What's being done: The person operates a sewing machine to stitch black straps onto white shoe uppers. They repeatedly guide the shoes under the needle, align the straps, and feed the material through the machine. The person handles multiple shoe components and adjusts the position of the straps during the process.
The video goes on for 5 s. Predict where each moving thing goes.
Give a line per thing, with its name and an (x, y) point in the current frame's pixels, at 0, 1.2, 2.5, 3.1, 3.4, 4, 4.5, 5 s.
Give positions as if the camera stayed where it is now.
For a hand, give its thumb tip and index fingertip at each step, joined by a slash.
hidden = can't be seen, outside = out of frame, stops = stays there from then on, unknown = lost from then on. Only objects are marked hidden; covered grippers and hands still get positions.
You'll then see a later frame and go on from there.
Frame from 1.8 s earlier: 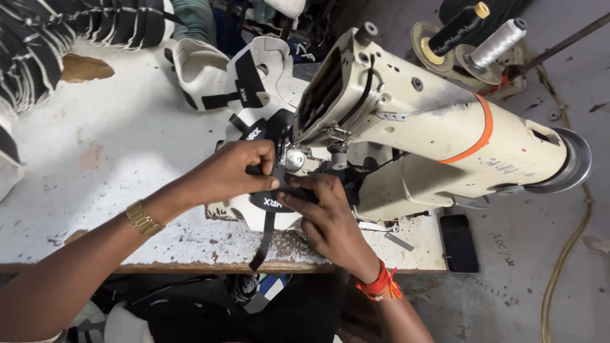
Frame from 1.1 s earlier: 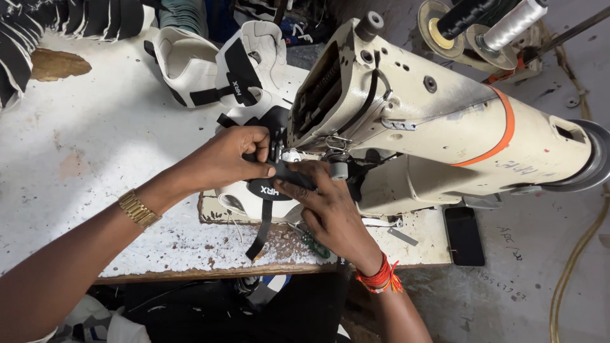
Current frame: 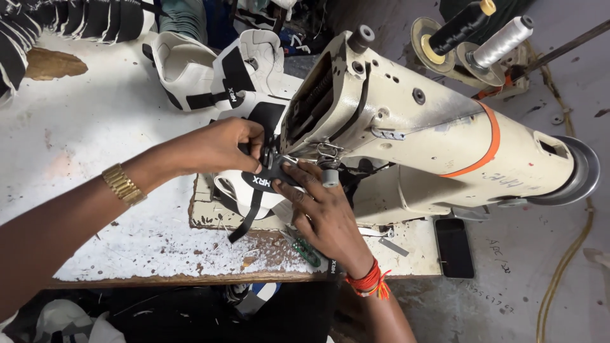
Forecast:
white shoe upper with black HRX heel: (257, 185) (247, 173) (239, 182) (237, 183) (228, 195) (249, 205) (252, 205) (261, 206)
left hand: (257, 172)/(251, 161) (263, 152)/(262, 135) (248, 153)/(244, 139) (238, 158)/(230, 140) (240, 177)/(242, 161) (248, 194)/(248, 191) (253, 190)/(249, 187) (201, 191)/(187, 178)
right hand: (300, 214)/(276, 183) (253, 214)/(259, 174) (272, 210)/(262, 182) (289, 205)/(272, 178) (292, 196)/(276, 175) (288, 214)/(272, 188) (307, 242)/(305, 217) (295, 253)/(302, 251)

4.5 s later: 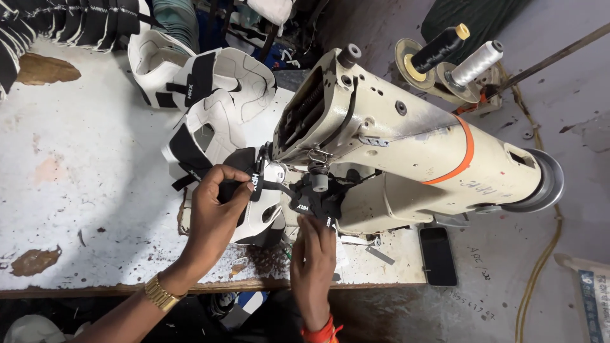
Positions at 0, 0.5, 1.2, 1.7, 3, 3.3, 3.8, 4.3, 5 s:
white shoe upper with black HRX heel: (253, 197) (261, 198) (261, 198) (261, 198) (261, 198) (265, 202) (265, 210) stops
white shoe upper with black HRX heel: (206, 136) (206, 136) (177, 198) (178, 202) (274, 34) (268, 136) stops
green-handled thread snips: hidden hidden (269, 275) hidden (268, 255) (289, 268) stops
left hand: (252, 187)/(248, 183) (201, 186)/(188, 174) (189, 205)/(188, 193) (194, 208)/(191, 197) (213, 164)/(187, 141) (254, 212)/(227, 162) (260, 195)/(258, 178) (259, 187)/(264, 176) (264, 187)/(262, 171)
right hand: (301, 239)/(300, 215) (289, 253)/(295, 251) (263, 278)/(274, 255) (239, 221)/(243, 204) (268, 270)/(276, 252) (306, 225)/(301, 216) (301, 185)/(292, 184) (281, 193)/(280, 186) (278, 189)/(276, 180)

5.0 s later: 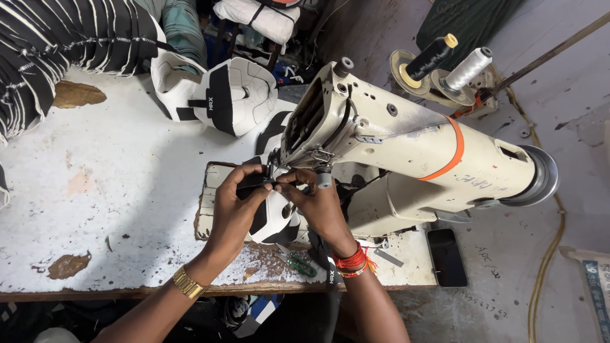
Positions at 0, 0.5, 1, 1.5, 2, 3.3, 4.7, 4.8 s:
left hand: (270, 186)/(268, 172) (268, 187)/(266, 172) (267, 187)/(266, 173) (271, 189)/(267, 174) (268, 189)/(266, 175) (256, 184)/(259, 175) (265, 181)/(264, 171) (265, 180)/(266, 170)
right hand: (284, 188)/(281, 180) (300, 174)/(294, 172) (288, 181)/(288, 181) (281, 184)/(284, 185) (293, 182)/(290, 181) (287, 179)/(284, 179) (274, 226)/(290, 205) (272, 228)/(283, 208)

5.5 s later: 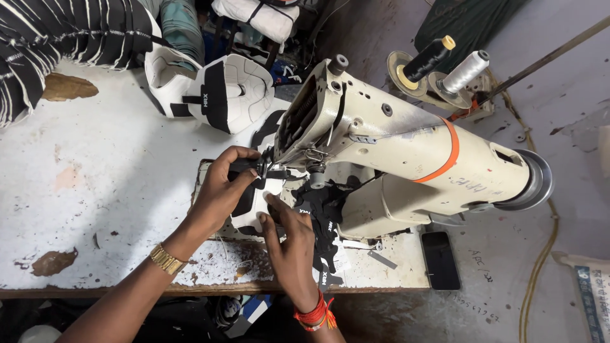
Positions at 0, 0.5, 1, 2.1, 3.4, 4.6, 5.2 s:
white shoe upper with black HRX heel: (255, 194) (255, 196) (255, 191) (240, 184) (243, 191) (249, 187) (248, 178)
left hand: (256, 172)/(260, 161) (254, 167)/(254, 162) (250, 161)/(248, 159) (242, 201)/(245, 195) (238, 190)/(229, 170) (242, 181)/(233, 166) (247, 164)/(246, 149)
right hand: (263, 216)/(270, 196) (266, 211)/(270, 191) (270, 201)/(270, 180) (269, 212)/(267, 186) (277, 208)/(272, 183) (282, 201)/(276, 174) (280, 208)/(280, 175)

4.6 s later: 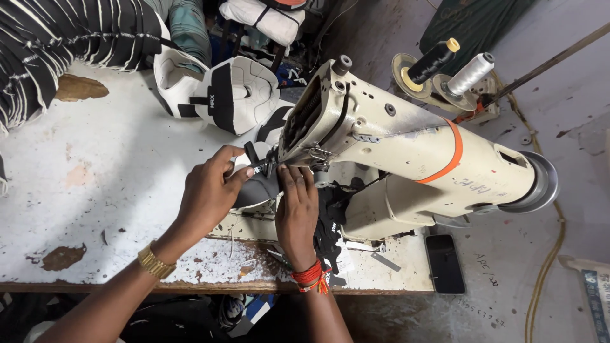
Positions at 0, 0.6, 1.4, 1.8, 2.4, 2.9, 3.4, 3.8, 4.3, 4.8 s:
white shoe upper with black HRX heel: (255, 178) (256, 169) (260, 162) (259, 156) (254, 155) (249, 159) stops
white shoe upper with black heel: hidden hidden hidden hidden hidden outside outside outside (190, 223) (213, 233)
left hand: (250, 171)/(241, 157) (254, 154)/(254, 139) (254, 144)/(254, 134) (254, 138)/(255, 129) (233, 161)/(226, 132) outside unknown
right hand: (288, 192)/(283, 164) (286, 199)/(286, 165) (282, 198)/(287, 164) (284, 193)/(286, 161) (277, 263)/(278, 243) (281, 253)/(277, 237) (280, 250)/(278, 237) (283, 256)/(281, 242) (236, 268)/(238, 242) (248, 266)/(251, 256)

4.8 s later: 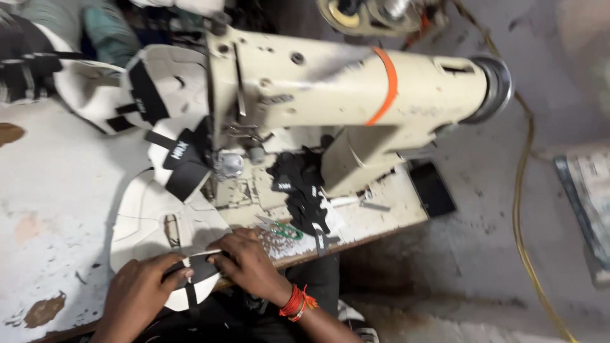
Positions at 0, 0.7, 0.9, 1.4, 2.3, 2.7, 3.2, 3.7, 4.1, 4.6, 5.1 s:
white shoe upper with black heel: (170, 238) (163, 233) (162, 234) (162, 230) (154, 226) (150, 225) stops
black HRX logo strap patch: (321, 242) (321, 242) (315, 234) (317, 232) (222, 276) (205, 288) (192, 273) stops
left hand: (191, 270)/(179, 263) (182, 271)/(173, 264) (182, 271)/(171, 263) (181, 269)/(170, 261) (171, 267)/(166, 253) (168, 268)/(163, 254) (160, 276)/(163, 256) (171, 275)/(167, 256) (169, 272)/(167, 256) (169, 273)/(169, 255) (168, 276)/(172, 255)
right hand: (214, 259)/(215, 249) (331, 224)/(331, 210) (321, 245)/(325, 224) (325, 244)/(323, 231) (223, 279)/(223, 272) (204, 288)/(200, 285) (192, 278)/(189, 274) (190, 279)/(188, 274) stops

